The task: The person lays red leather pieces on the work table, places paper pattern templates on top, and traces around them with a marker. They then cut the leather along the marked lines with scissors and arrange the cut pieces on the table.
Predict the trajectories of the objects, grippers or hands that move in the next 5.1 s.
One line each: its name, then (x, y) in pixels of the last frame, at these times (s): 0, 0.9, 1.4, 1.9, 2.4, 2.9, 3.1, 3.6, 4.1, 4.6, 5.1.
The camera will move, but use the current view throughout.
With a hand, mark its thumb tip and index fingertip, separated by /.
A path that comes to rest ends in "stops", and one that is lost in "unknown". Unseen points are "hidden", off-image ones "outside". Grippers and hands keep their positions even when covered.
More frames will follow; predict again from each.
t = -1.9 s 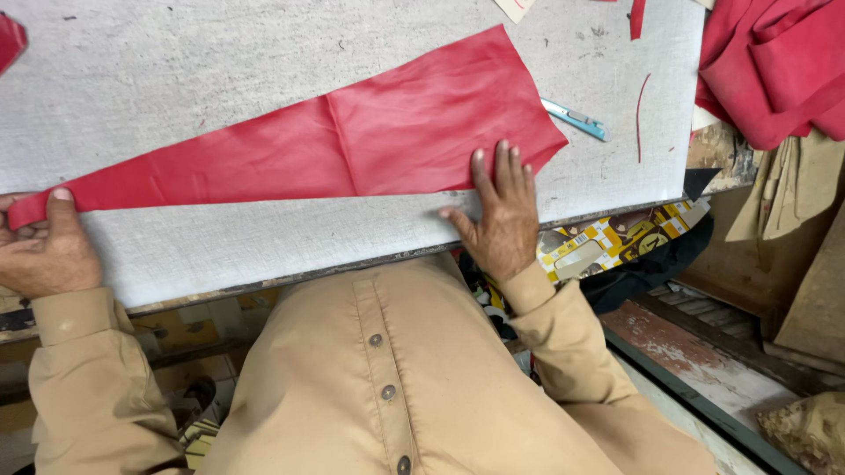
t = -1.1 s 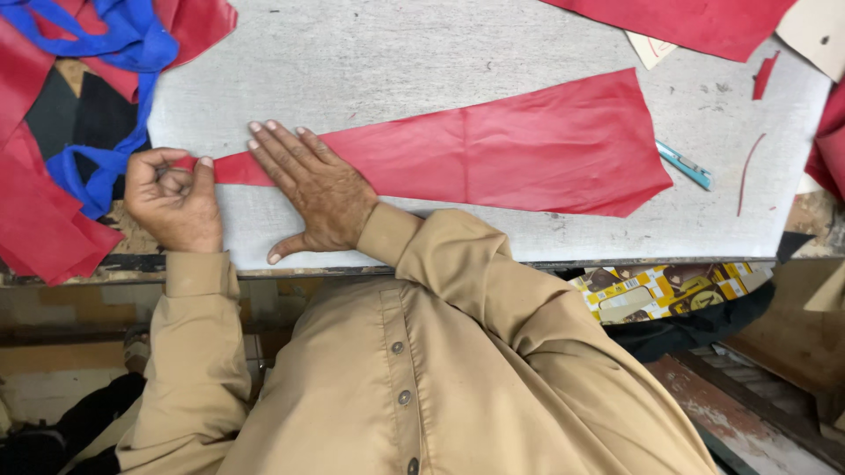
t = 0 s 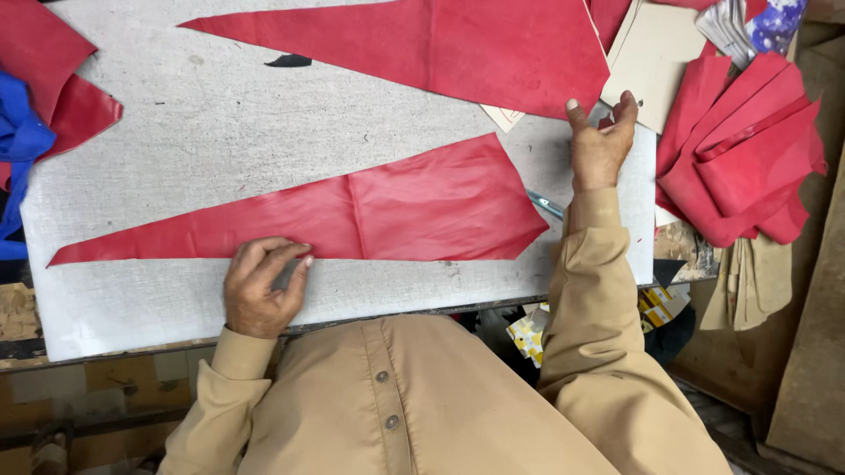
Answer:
tapered red leather piece (glossy): (357, 215) (349, 211) (344, 210) (336, 245) stops
long tapered paper pattern template: (595, 33) (570, 15) (457, 105) (352, 187) (348, 206) (350, 208) (350, 207) (347, 211) (343, 205) stops
left hand: (307, 257)/(300, 243) (335, 267)/(322, 232) (184, 245)/(143, 217) (156, 238)/(81, 191) (150, 240)/(154, 224) (137, 237)/(154, 222) (136, 236)/(156, 223) (82, 244)/(32, 212) (84, 243)/(90, 222) (90, 237)/(102, 223) (211, 222)/(202, 211)
right hand: (562, 91)/(629, 71) (625, 57)/(603, 39) unknown

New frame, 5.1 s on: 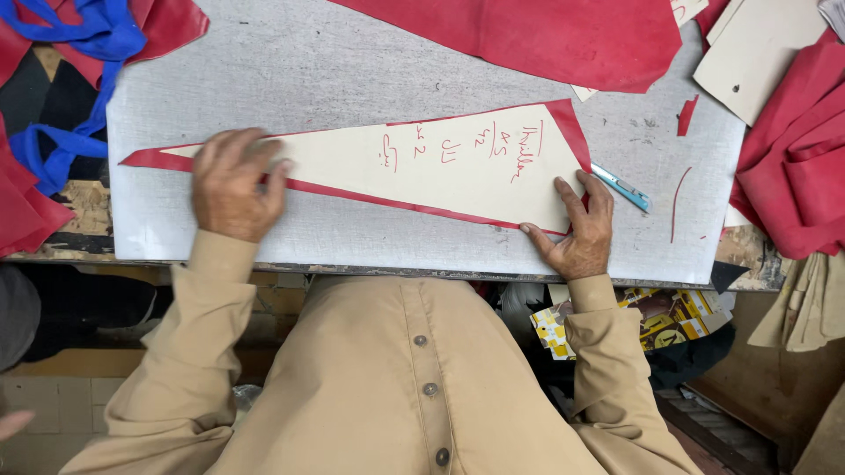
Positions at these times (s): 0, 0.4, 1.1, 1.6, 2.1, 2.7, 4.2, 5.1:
long tapered paper pattern template: (416, 161) (412, 164) (413, 163) (420, 165) (418, 168) (430, 172) (417, 170) (416, 166)
left hand: (281, 158)/(274, 145) (359, 189)/(340, 147) (376, 192)/(341, 146) (379, 196)/(339, 157) (378, 194)/(342, 157) (377, 196)/(340, 157) (368, 197)/(334, 161) (386, 204)/(349, 149)
right hand: (522, 227)/(558, 184) (521, 225)/(573, 178) (559, 222)/(605, 197) (529, 240)/(577, 215) (556, 235)/(595, 214) (527, 280)/(548, 267) (567, 239)/(583, 225) (549, 236)/(562, 218)

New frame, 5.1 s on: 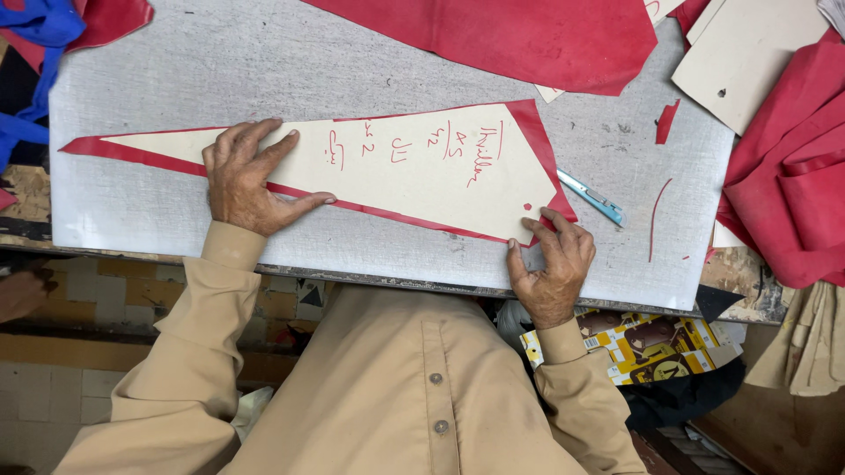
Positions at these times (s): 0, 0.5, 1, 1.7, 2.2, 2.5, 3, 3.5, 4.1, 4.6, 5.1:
light blue utility knife: (590, 197) (590, 197) (590, 197) (625, 176) (522, 123) (521, 128) (576, 224) (543, 222) (531, 234) (539, 278) (585, 311)
left hand: (336, 200)/(297, 141) (335, 196)/(297, 140) (472, 224)/(470, 140) (497, 227)/(494, 123) (499, 223)/(493, 121) (504, 225)/(495, 122) (507, 229)/(493, 125) (504, 235)/(542, 182) (510, 235)/(549, 183) (509, 238)/(544, 177) (508, 238)/(531, 160)
right hand: (513, 243)/(526, 223) (513, 243)/(531, 220) (535, 232)/(542, 218) (610, 189)/(616, 163) (512, 126)/(509, 97) (515, 127)/(510, 104) (571, 220)/(565, 203) (536, 225)/(555, 207) (529, 229)/(547, 210) (533, 286)/(523, 259) (589, 287)/(569, 273)

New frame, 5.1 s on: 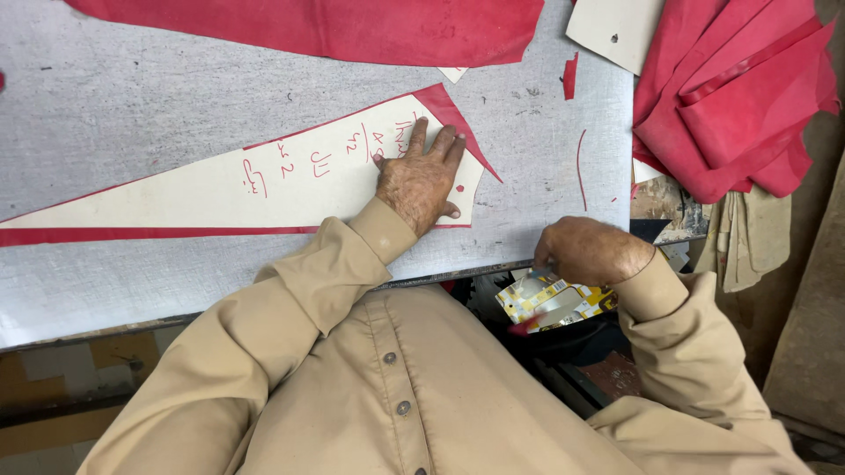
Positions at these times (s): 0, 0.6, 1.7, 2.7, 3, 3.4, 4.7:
long tapered paper pattern template: (284, 182) (294, 179) (328, 165) (271, 180) (274, 181) (270, 179) (261, 179)
light blue utility knife: (541, 269) (512, 173) (480, 199) (439, 175) (133, 240) outside (130, 230)
left hand: (455, 221)/(458, 141) (449, 212)/(429, 130) (55, 222)/(46, 204) (21, 206)/(73, 206) (23, 213)/(78, 204) (17, 214)/(74, 208) outside/(54, 213)
right hand: (539, 248)/(519, 238) (505, 211)/(499, 180) (448, 210)/(469, 171) (413, 191)/(427, 173) (152, 252)/(130, 234) (13, 237)/outside (147, 236)/(124, 226)

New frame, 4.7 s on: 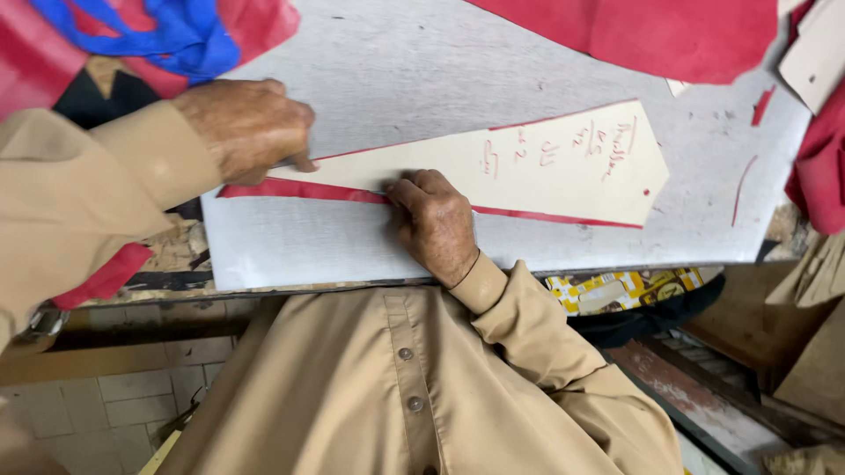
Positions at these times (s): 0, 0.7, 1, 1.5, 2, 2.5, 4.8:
long tapered paper pattern template: (518, 166) (518, 168) (515, 166) (519, 168) (519, 164) (519, 164) (724, 311)
light blue utility knife: (393, 198) (541, 215) (591, 224) (655, 229) (594, 247) (625, 296) hidden
long red leather offcut strip: hidden hidden hidden (422, 205) (432, 202) (469, 232) hidden
left hand: (269, 153)/(307, 168) (245, 175)/(290, 172) (251, 175)/(297, 176) (327, 177)/(354, 175) (335, 216)/(330, 170) (299, 214)/(291, 195) unknown
right hand: (404, 205)/(392, 193) (563, 221)/(551, 217) (608, 227)/(600, 223) (670, 231)/(664, 230) (587, 250)/(594, 234) (621, 319)/(623, 306) (692, 334)/(696, 335)

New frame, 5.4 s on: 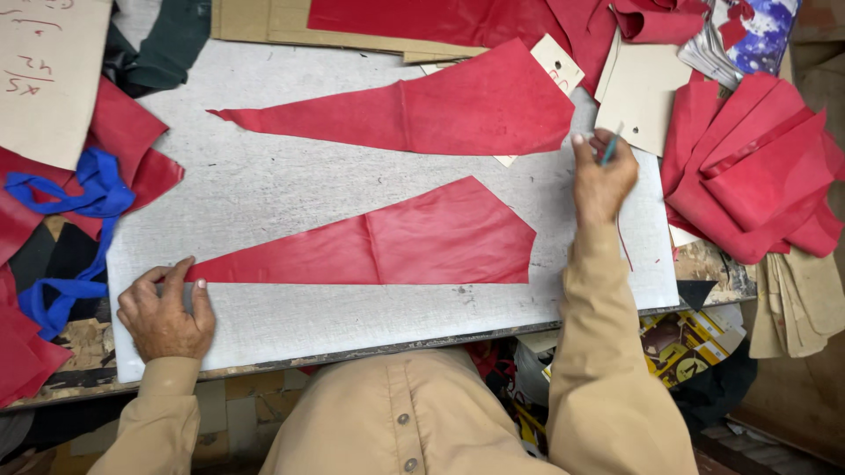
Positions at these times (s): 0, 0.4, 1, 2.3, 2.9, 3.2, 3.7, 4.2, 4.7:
tapered red leather piece (glossy): (376, 248) (372, 249) (370, 237) (370, 237) (370, 266) (504, 251) (406, 259) outside (757, 163)
tapered red leather piece (matte): (409, 116) (424, 121) (247, 356) (374, 262) (374, 247) (519, 228) (434, 244) outside (760, 143)
light blue utility knife: (610, 148) (578, 126) hidden (549, 272) (538, 228) (678, 230) (517, 245) outside (599, 184)
left hand: (206, 275)/(195, 257) (203, 284)/(166, 266) (255, 346)/(281, 333) (226, 308)/(209, 295) (245, 280)/(225, 272) (336, 274)/(326, 270) (332, 269)/(321, 274) (337, 271)/(318, 277) (349, 257)/(320, 246)
right hand: (575, 132)/(598, 129) (558, 111)/(569, 106) (343, 470)/(322, 464) (518, 266)/(526, 253) (517, 233)/(536, 240) (618, 233)/(639, 226) (495, 242)/(513, 224) outside (574, 194)/(605, 169)

